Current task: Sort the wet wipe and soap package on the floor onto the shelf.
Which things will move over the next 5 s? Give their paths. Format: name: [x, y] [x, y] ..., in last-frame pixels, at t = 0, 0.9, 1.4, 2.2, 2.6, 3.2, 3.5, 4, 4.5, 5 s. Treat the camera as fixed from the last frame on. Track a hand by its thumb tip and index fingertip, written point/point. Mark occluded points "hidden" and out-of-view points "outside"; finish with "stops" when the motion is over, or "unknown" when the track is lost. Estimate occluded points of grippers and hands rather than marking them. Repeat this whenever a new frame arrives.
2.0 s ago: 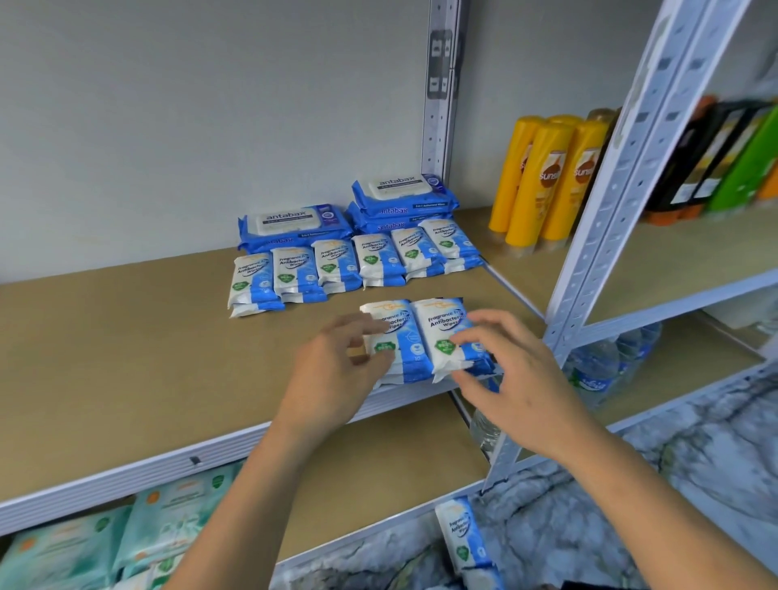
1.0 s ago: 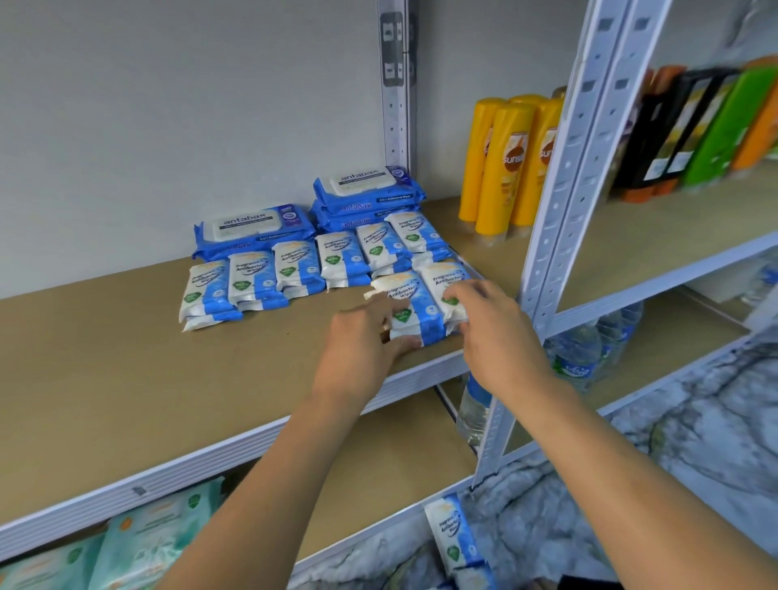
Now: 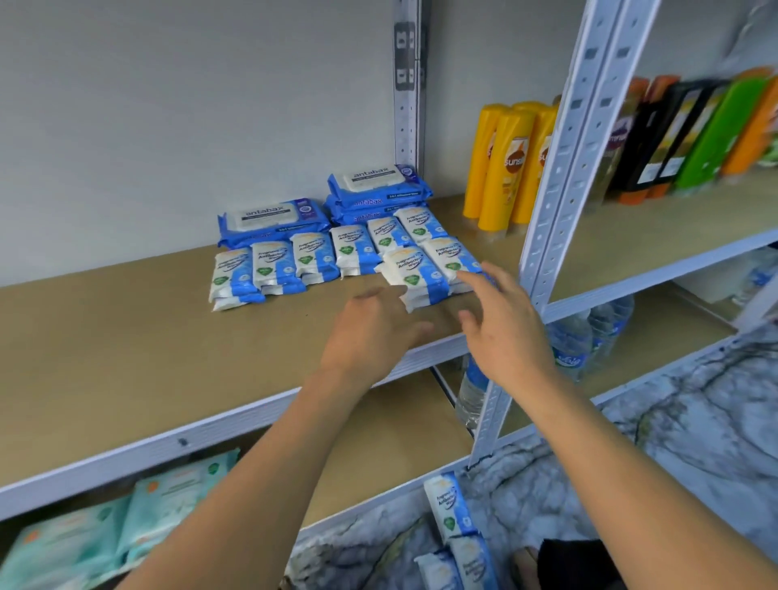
small blue-white wipe pack stack: [439, 572] [439, 572] outside outside [440, 547] [358, 352] [299, 330] [282, 347] [274, 347] [291, 332]
small blue-white wipe pack stack: [474, 563] [474, 563] [478, 578] outside [481, 538] [417, 344] [350, 309] [336, 323] stops
left hand: [433, 321]/[406, 287] outside/[418, 558] outside outside/[428, 577] [439, 556]/[423, 532] [344, 367]/[327, 333] [274, 329]/[257, 310] [242, 322]/[232, 318] [263, 389]/[253, 324] [295, 360]/[272, 312]
right hand: [464, 306]/[464, 267] outside/[504, 560] outside/[495, 556] outside/[488, 568] [480, 554]/[494, 518] [410, 366]/[434, 316] [340, 314]/[361, 274] [316, 310]/[344, 316] [322, 354]/[316, 311] [331, 347]/[318, 308]

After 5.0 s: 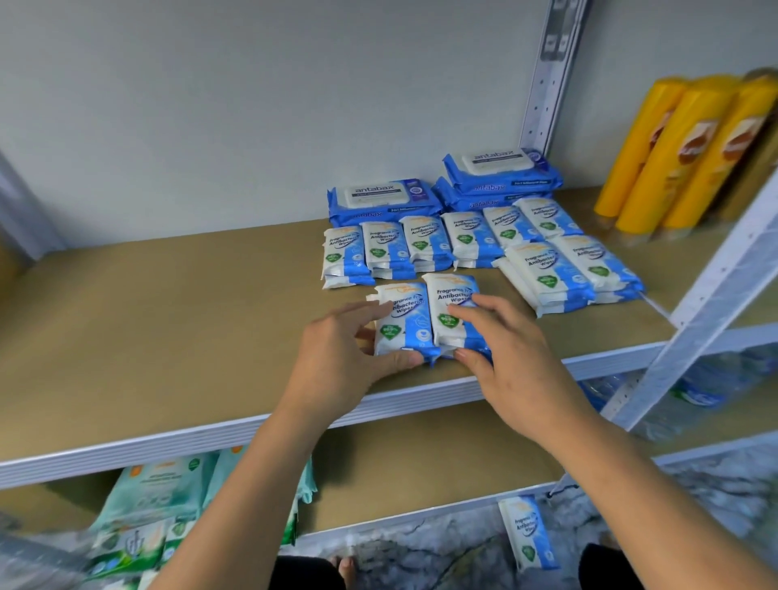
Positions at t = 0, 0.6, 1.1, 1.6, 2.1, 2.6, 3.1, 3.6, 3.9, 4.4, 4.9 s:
small blue-white wipe pack stack: [404, 321] [454, 306] [448, 282] stops
small blue-white wipe pack stack: [456, 313] [498, 293] [491, 275] [498, 278] stops
small blue-white wipe pack stack: [526, 533] [526, 533] [526, 533] [526, 533] [526, 533] [525, 527] [519, 531] [523, 542] [530, 548] [562, 520] [437, 381]
left hand: [424, 357]/[395, 298] [472, 342]/[442, 288] [460, 311]/[445, 266] [542, 357]/[515, 296] [552, 376]/[562, 328] [543, 375]/[558, 328] [542, 373]/[553, 327] [545, 375]/[558, 328] [546, 377]/[558, 330] [520, 388]/[541, 346] [311, 365]/[304, 344]
right hand: [458, 347]/[447, 301] [512, 331]/[495, 290] [503, 302]/[486, 267] [595, 366]/[581, 328] [591, 526]/[584, 502] [530, 518]/[543, 527] [515, 542]/[535, 546] [524, 552]/[541, 551] [534, 556]/[546, 556] [564, 525]/[576, 514] [433, 378]/[453, 370]

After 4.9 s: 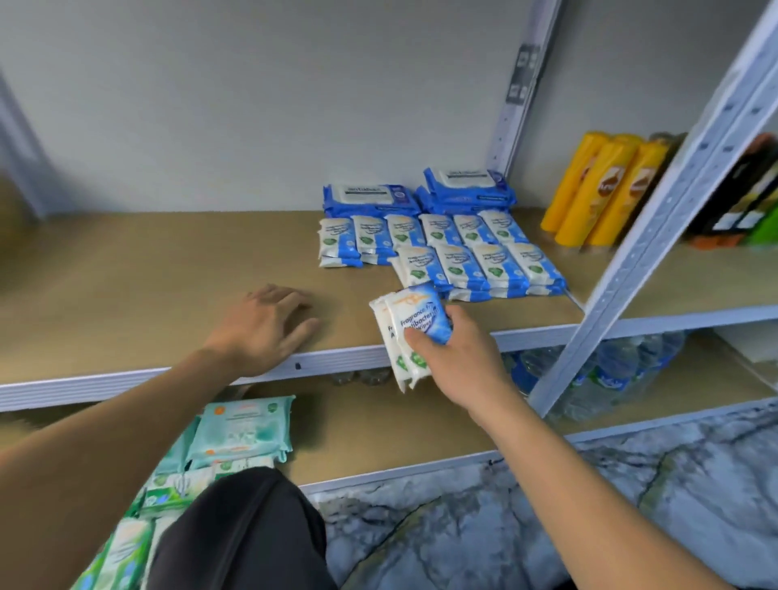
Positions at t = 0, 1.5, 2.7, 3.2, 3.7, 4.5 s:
small blue-white wipe pack stack: [413, 331] [369, 306] [377, 275] stops
left hand: [314, 320]/[304, 308] [299, 314]/[303, 309] [299, 315]/[304, 309] [315, 328]/[305, 294] [229, 342]/[215, 285] [32, 555]/[15, 509]
right hand: [411, 327]/[425, 324] [377, 343]/[370, 309] [384, 301]/[373, 272] [385, 306]/[397, 253] [297, 312]/[317, 254] [122, 512]/[141, 443]

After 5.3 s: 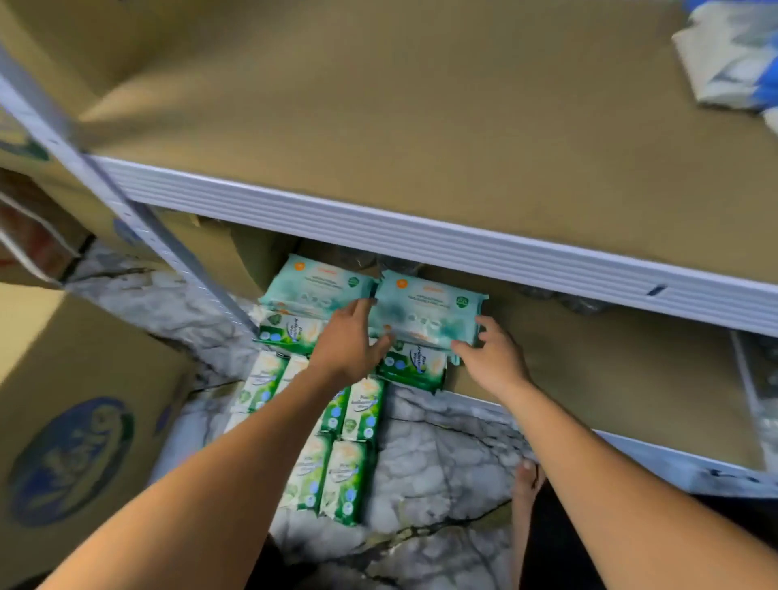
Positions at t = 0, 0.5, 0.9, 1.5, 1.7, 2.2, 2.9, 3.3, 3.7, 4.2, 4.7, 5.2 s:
stack of three teal wipe packs: [425, 313] [430, 309] [446, 313] [463, 308] [462, 301] [405, 361] [362, 69] [485, 32] [488, 38] [486, 47] [466, 48] [461, 59]
left hand: [394, 332]/[372, 299] [406, 305]/[375, 273] [421, 308]/[393, 278] [448, 298]/[427, 280] [447, 296]/[423, 274] [376, 361]/[362, 328] [235, 80]/outside outside [407, 64]/outside [397, 127]/outside [350, 121]/[308, 1] [345, 174]/[287, 45]
right hand: [454, 343]/[473, 321] [433, 325]/[465, 300] [447, 329]/[483, 299] [460, 322]/[495, 297] [462, 318]/[494, 289] [412, 378]/[446, 333] [396, 115]/outside outside [584, 108]/outside [567, 140]/outside [568, 133]/[594, 109] [538, 173]/[581, 123]

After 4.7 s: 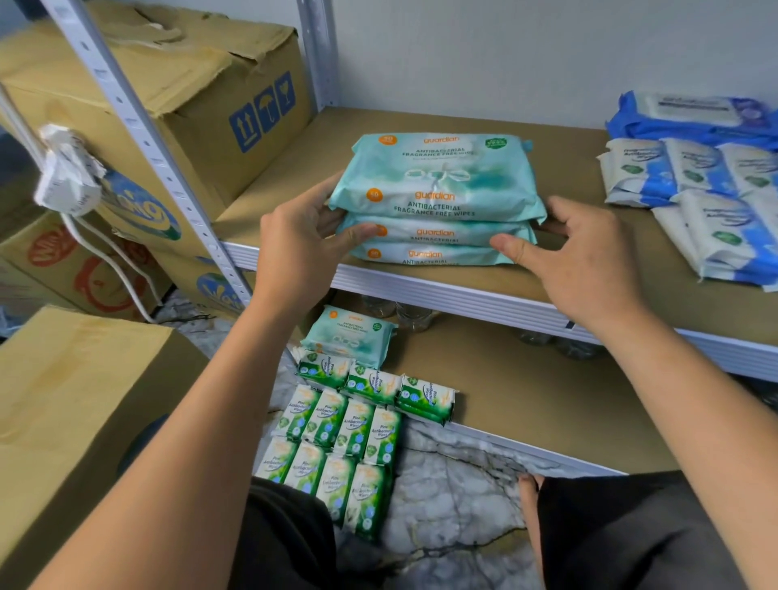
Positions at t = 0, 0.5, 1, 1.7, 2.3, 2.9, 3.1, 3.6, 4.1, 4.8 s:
stack of three teal wipe packs: [438, 195] [438, 196] [437, 194] [417, 176] [369, 102] [366, 89] [366, 87] [358, 91] stops
left hand: [377, 230]/[358, 174] [374, 255]/[345, 191] [390, 247]/[315, 138] [381, 226]/[375, 151] [338, 141]/[330, 79] [335, 124]/[325, 72] [342, 124]/[329, 70] [348, 134]/[317, 66] [332, 290]/[292, 212] [334, 386]/[306, 350]
right hand: [494, 235]/[508, 223] [485, 254]/[510, 226] [480, 250]/[550, 128] [449, 229]/[448, 153] [389, 143]/[382, 82] [384, 122]/[377, 64] [385, 125]/[377, 65] [378, 137]/[383, 60] [352, 273]/[347, 210] [371, 384]/[379, 348]

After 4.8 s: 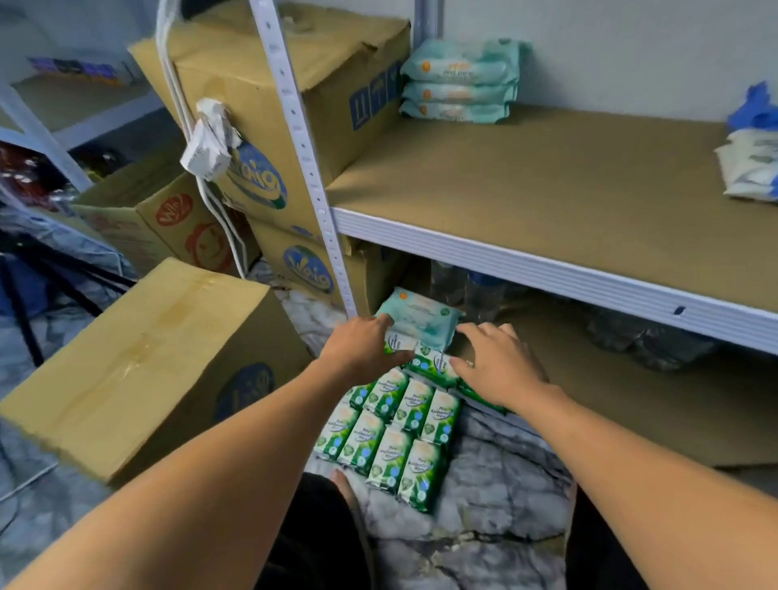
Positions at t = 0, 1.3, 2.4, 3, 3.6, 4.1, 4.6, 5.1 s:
stack of two teal wipe packs: [419, 319] [426, 314] [388, 310] [512, 168] [528, 182] [525, 184] [571, 161] [609, 120]
left hand: [415, 351]/[388, 317] [416, 309]/[397, 298] [367, 263]/[340, 248] [470, 192]/[423, 135] [463, 204]/[456, 163] [472, 231]/[476, 164] [521, 202]/[527, 147] [561, 148]/[569, 98]
right hand: [450, 354]/[458, 323] [435, 328]/[456, 303] [427, 308]/[428, 301] [571, 164]/[581, 121] [574, 218]/[588, 172] [547, 238]/[570, 177] [589, 203]/[614, 158] [620, 157]/[645, 117]

